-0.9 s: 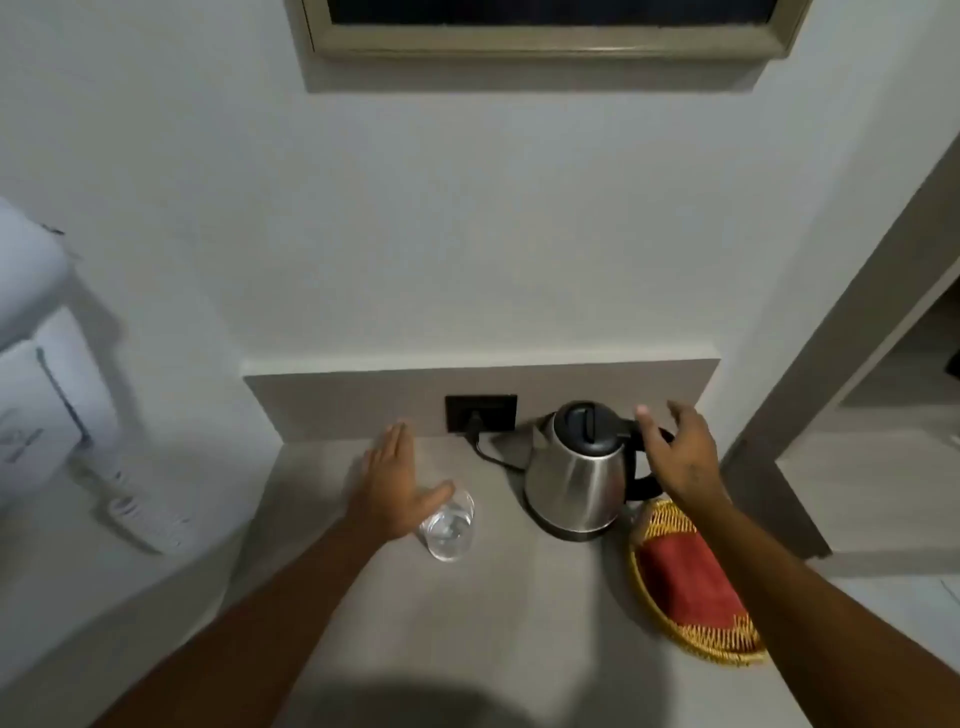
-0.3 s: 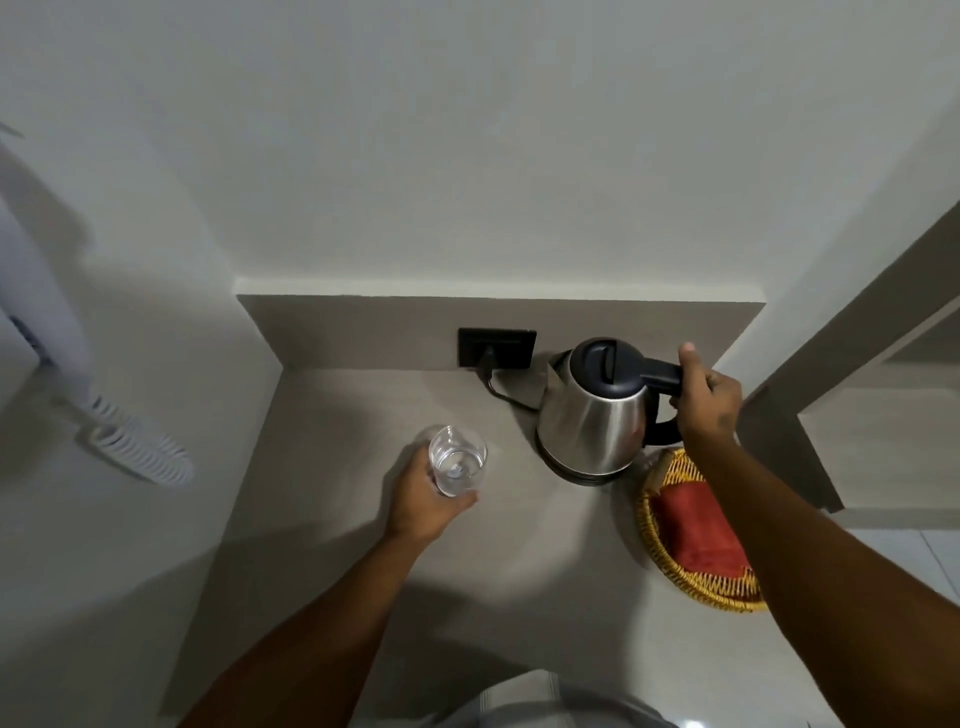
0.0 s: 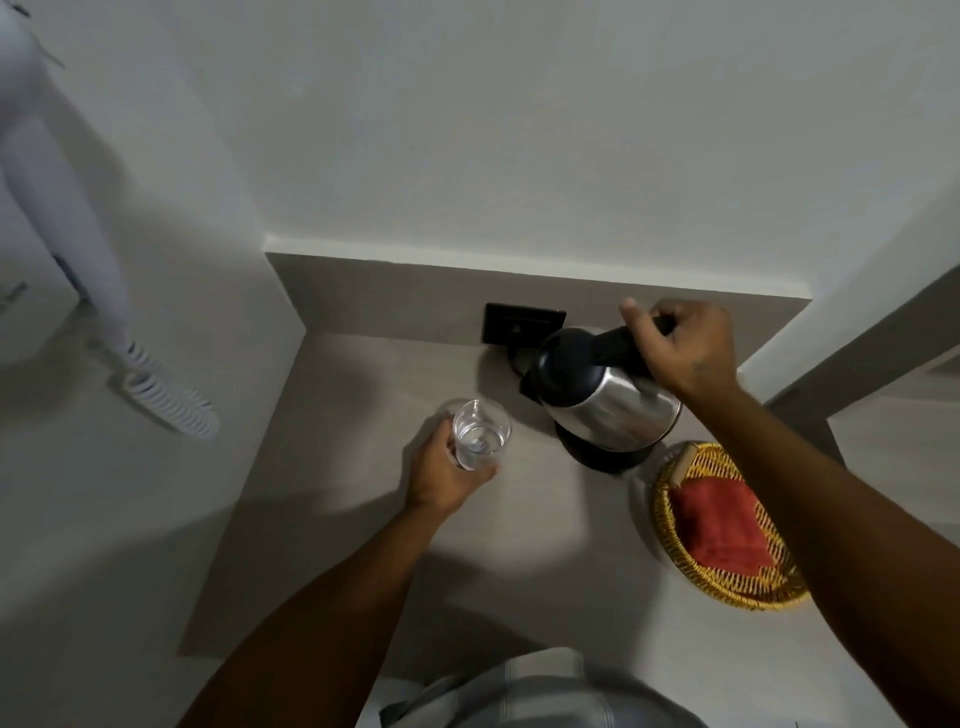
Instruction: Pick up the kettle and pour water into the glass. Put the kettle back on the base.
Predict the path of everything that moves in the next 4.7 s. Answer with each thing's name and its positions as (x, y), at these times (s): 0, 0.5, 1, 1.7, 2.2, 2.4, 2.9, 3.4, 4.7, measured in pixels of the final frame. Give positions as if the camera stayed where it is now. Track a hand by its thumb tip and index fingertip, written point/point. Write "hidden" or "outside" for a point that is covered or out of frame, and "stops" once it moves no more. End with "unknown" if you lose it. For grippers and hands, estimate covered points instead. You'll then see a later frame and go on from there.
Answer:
stainless steel electric kettle: (603, 390) (564, 391) (557, 364) (566, 335) (570, 345) (568, 348) (570, 397) (611, 387) (632, 399)
right hand: (626, 298)/(639, 339) (501, 332)/(556, 340) (473, 332)/(534, 324) (479, 303)/(547, 292) (483, 309)/(544, 298) (480, 311)/(542, 303) (556, 317)/(587, 345) (701, 343)/(683, 369) (730, 363)/(711, 374)

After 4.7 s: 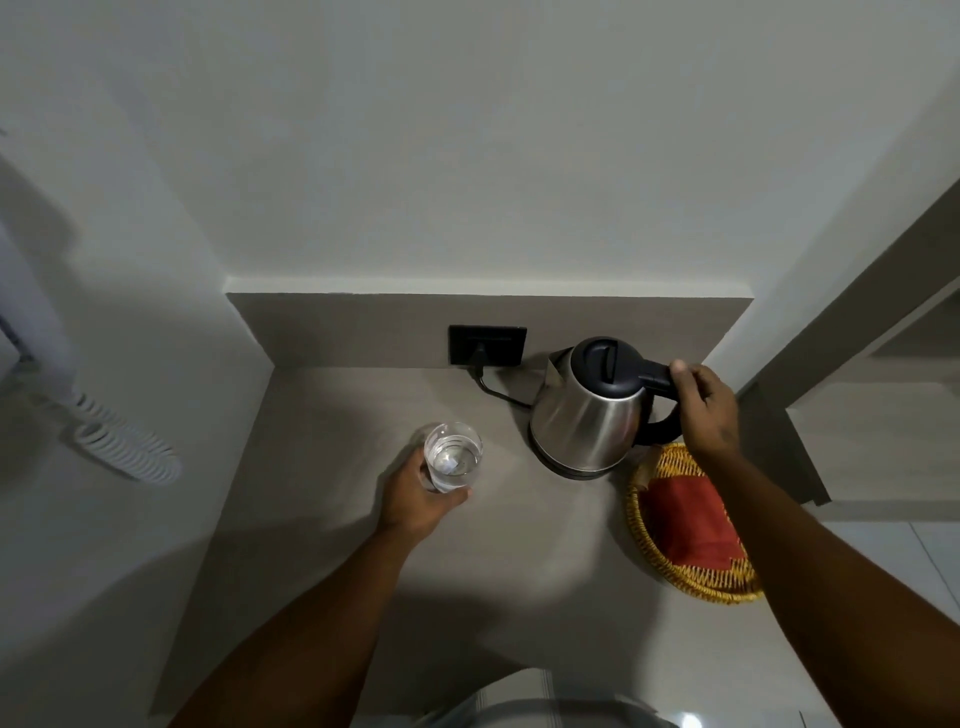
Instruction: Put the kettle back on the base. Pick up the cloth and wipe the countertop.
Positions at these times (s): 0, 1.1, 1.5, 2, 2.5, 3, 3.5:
clear drinking glass: (451, 456) (449, 455) (466, 448) (388, 436) (395, 447) (407, 446) (434, 456)
folded red cloth: (690, 521) (676, 477) (558, 530) (417, 508) (469, 459) (470, 518) (532, 481)
left hand: (472, 495)/(440, 441) (483, 481)/(449, 440) (499, 476)/(465, 431) (422, 461)/(381, 418) (427, 477)/(390, 430) (438, 476)/(402, 428) (460, 489)/(430, 439)
right hand: (677, 364)/(663, 376) (648, 498)/(676, 448) (534, 564)/(554, 509) (393, 551)/(400, 496) (454, 485)/(466, 446) (467, 555)/(466, 514) (511, 507)/(522, 462)

